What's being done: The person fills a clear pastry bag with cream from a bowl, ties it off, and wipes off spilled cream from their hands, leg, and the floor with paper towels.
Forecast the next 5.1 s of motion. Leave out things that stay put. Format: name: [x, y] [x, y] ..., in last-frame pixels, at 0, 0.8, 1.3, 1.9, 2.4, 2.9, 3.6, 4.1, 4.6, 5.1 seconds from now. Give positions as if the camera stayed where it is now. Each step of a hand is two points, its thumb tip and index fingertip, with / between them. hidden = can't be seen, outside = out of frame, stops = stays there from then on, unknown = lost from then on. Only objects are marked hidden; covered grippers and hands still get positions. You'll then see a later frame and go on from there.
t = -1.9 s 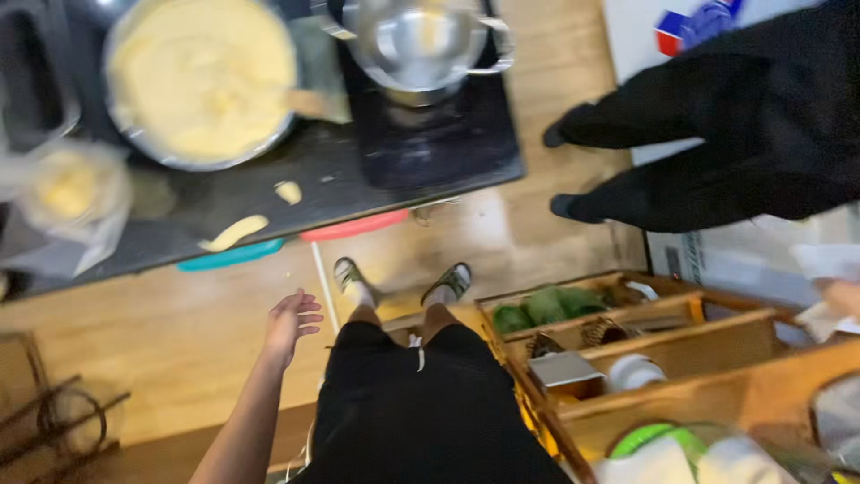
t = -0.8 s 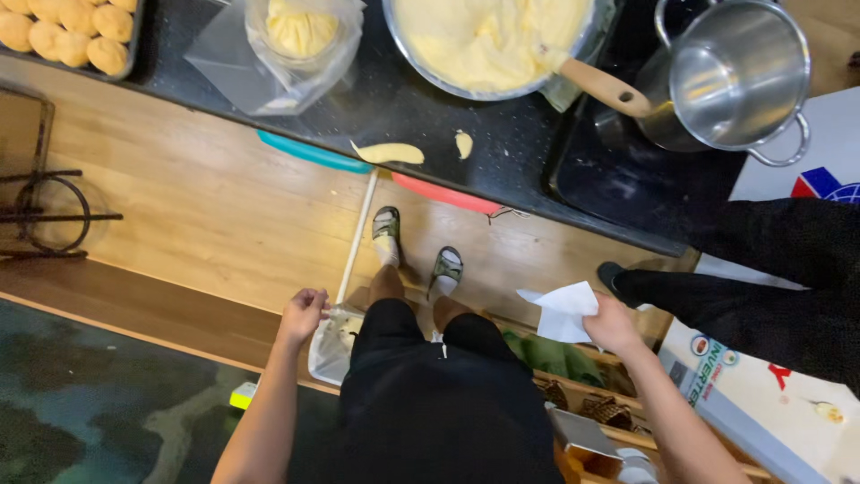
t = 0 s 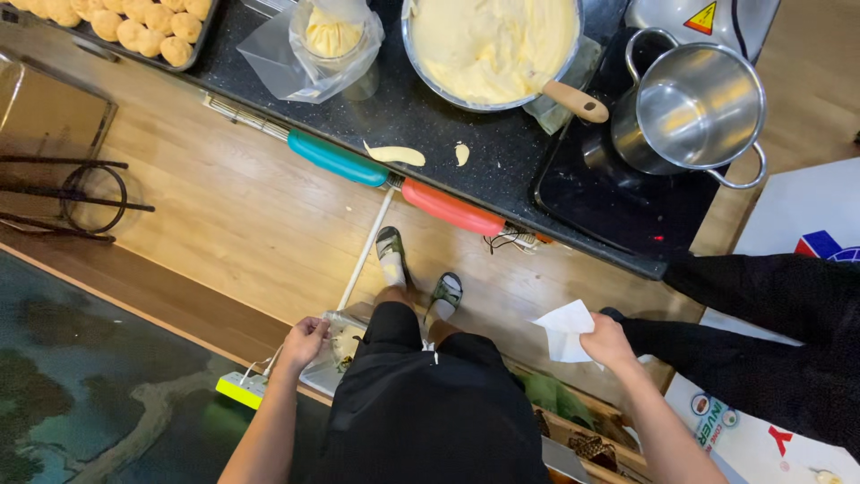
white paper towel: [566, 331] [510, 299] [433, 224] [326, 205] [337, 181] [340, 178] [353, 184] [324, 183] [340, 187] [346, 183]
left hand: [330, 321]/[331, 327] [303, 319]/[305, 324] [318, 252]/[321, 252] [328, 201]/[324, 204] [343, 188]/[350, 188] [354, 184]/[348, 170] [365, 194]/[370, 201] [312, 173]/[321, 172] [321, 177]/[333, 176] [343, 182]/[345, 179]
right hand: [582, 336]/[576, 323] [523, 298]/[515, 282] [436, 232]/[440, 222] [363, 207]/[364, 197] [434, 233]/[434, 232] [429, 246]/[425, 244] [430, 260]/[430, 257] [420, 239]/[418, 237] [359, 195]/[357, 181] [357, 191]/[354, 176]

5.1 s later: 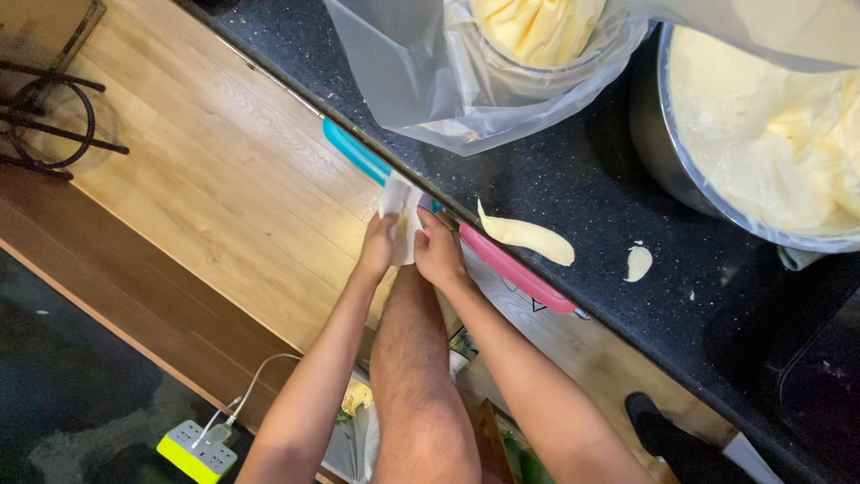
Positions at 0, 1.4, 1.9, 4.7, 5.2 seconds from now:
white paper towel: [400, 215] [385, 238] [404, 200] hidden hidden
left hand: [398, 214]/[399, 205] [375, 222]/[371, 220] [404, 226]/[412, 212] outside outside
right hand: [415, 232]/[413, 207] [426, 234]/[427, 234] [459, 282]/[456, 282] outside unknown

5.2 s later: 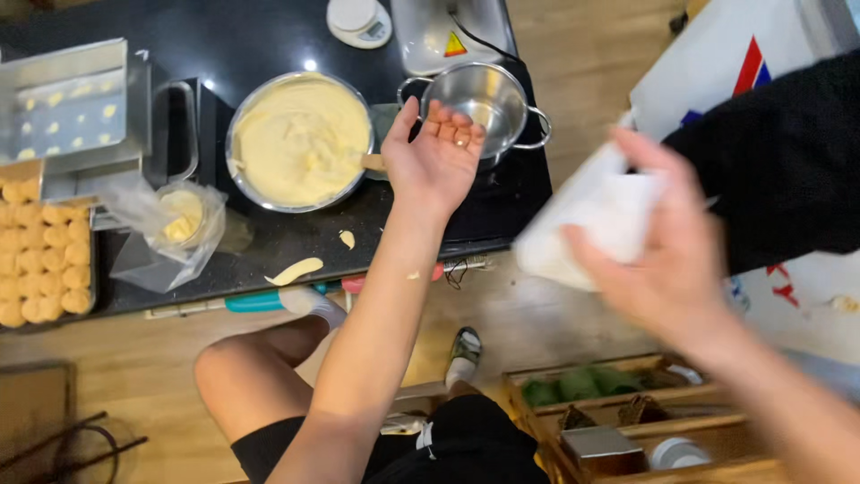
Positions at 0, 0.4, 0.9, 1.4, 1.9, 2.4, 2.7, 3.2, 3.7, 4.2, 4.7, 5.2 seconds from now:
white paper towel: [591, 222] [350, 208] [247, 333] [316, 337] [315, 345] [223, 297] [243, 291] [274, 281] [283, 263] [305, 264] [319, 259] [342, 243]
left hand: [419, 101]/[434, 107] [314, 95]/[341, 102] [117, 217]/[162, 204] [209, 337]/[271, 320] [287, 353]/[303, 353] [256, 304]/[249, 289] [276, 297]/[276, 294] [306, 281]/[296, 274] [316, 265]/[313, 249] [335, 264]/[307, 239] [336, 267]/[326, 249] [343, 245]/[334, 225]
right hand: [575, 234]/[617, 144] [376, 253]/[357, 230] [282, 353]/[275, 360] [332, 301]/[328, 299] [354, 323]/[358, 320] [375, 342]/[377, 346] [387, 335]/[389, 339] [385, 328]/[383, 332] [369, 288]/[365, 288] [326, 315]/[320, 317] [350, 325]/[344, 326] [370, 326]/[362, 327]

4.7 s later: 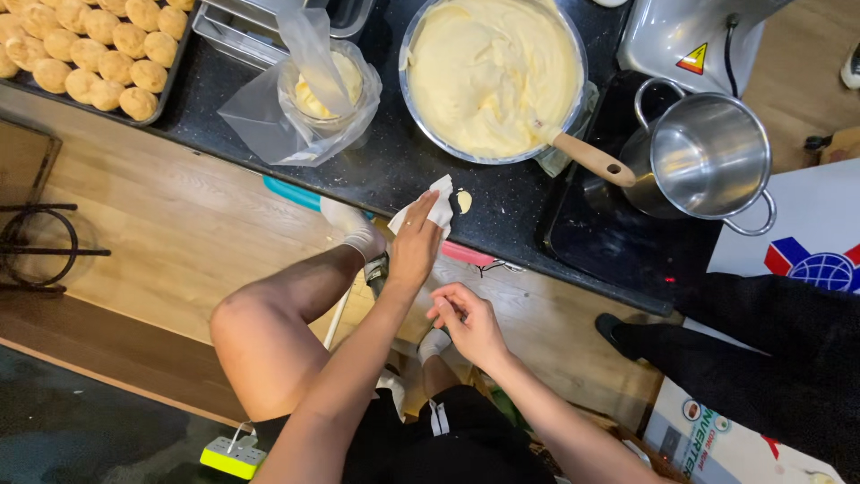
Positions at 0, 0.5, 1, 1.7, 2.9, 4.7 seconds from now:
white paper towel: [427, 208] [464, 207] [463, 206] [454, 226] [151, 406] hidden
left hand: [440, 226]/[442, 204] [462, 210]/[469, 185] [478, 221]/[489, 188] [471, 243]/[472, 228] [122, 399]/[140, 383] [479, 178]/[472, 189]
right hand: [440, 301]/[431, 298] [457, 312]/[448, 308] [465, 310]/[457, 306] [469, 319]/[461, 317] [471, 316]/[465, 313] outside

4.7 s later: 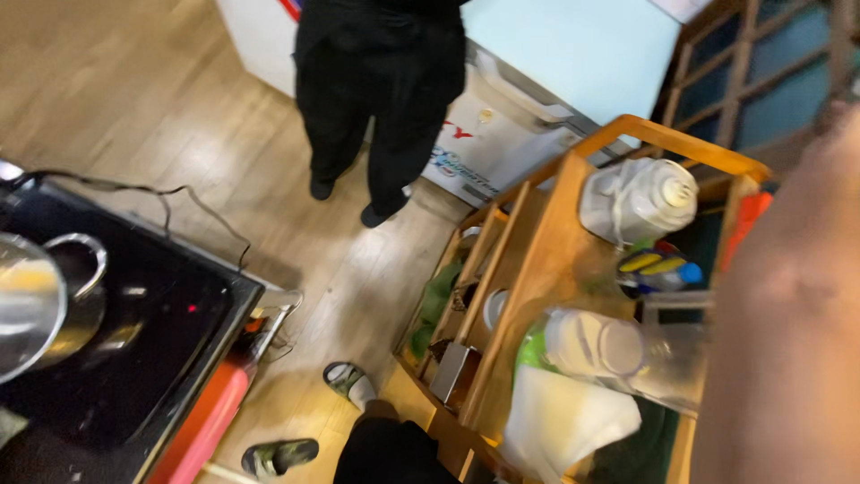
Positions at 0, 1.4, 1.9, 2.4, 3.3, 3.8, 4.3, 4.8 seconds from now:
left hand: [71, 452]/[95, 449] outside outside outside outside outside outside outside
right hand: [802, 90]/[825, 72] outside outside outside outside outside outside outside

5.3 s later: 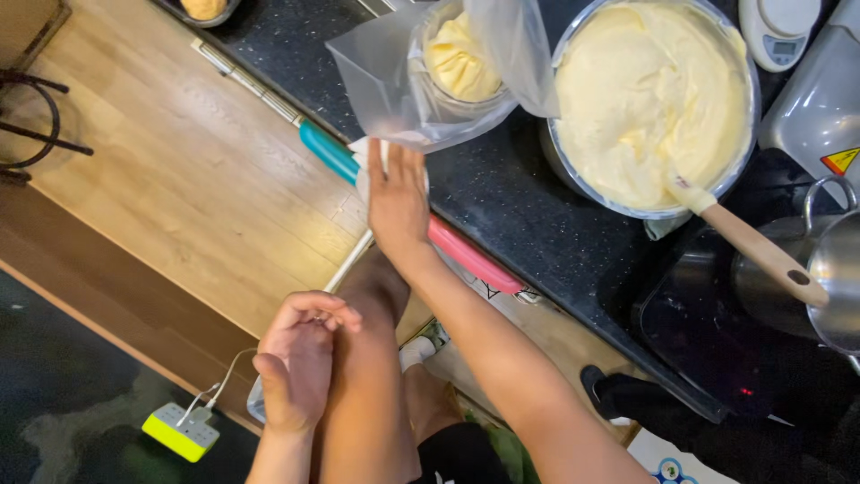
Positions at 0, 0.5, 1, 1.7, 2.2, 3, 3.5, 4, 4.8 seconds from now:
white paper towel: [383, 164] [477, 241] [449, 259] [398, 235] [370, 222] [380, 206] [366, 199] [379, 173] [375, 169]
left hand: [258, 364]/[340, 308] [227, 320]/[323, 274] [362, 235]/[366, 235] [364, 230]/[368, 239] [358, 241]/[360, 251] [365, 223]/[360, 195] [367, 209]/[367, 203] [380, 237]/[384, 237] [371, 230]/[373, 239]
right hand: [382, 181]/[376, 141] [501, 270]/[484, 236] [464, 273]/[449, 259] [391, 183]/[380, 179] [388, 213]/[369, 221] [377, 205]/[371, 194] [387, 209]/[376, 192] [381, 172]/[388, 174] [388, 174]/[376, 165]

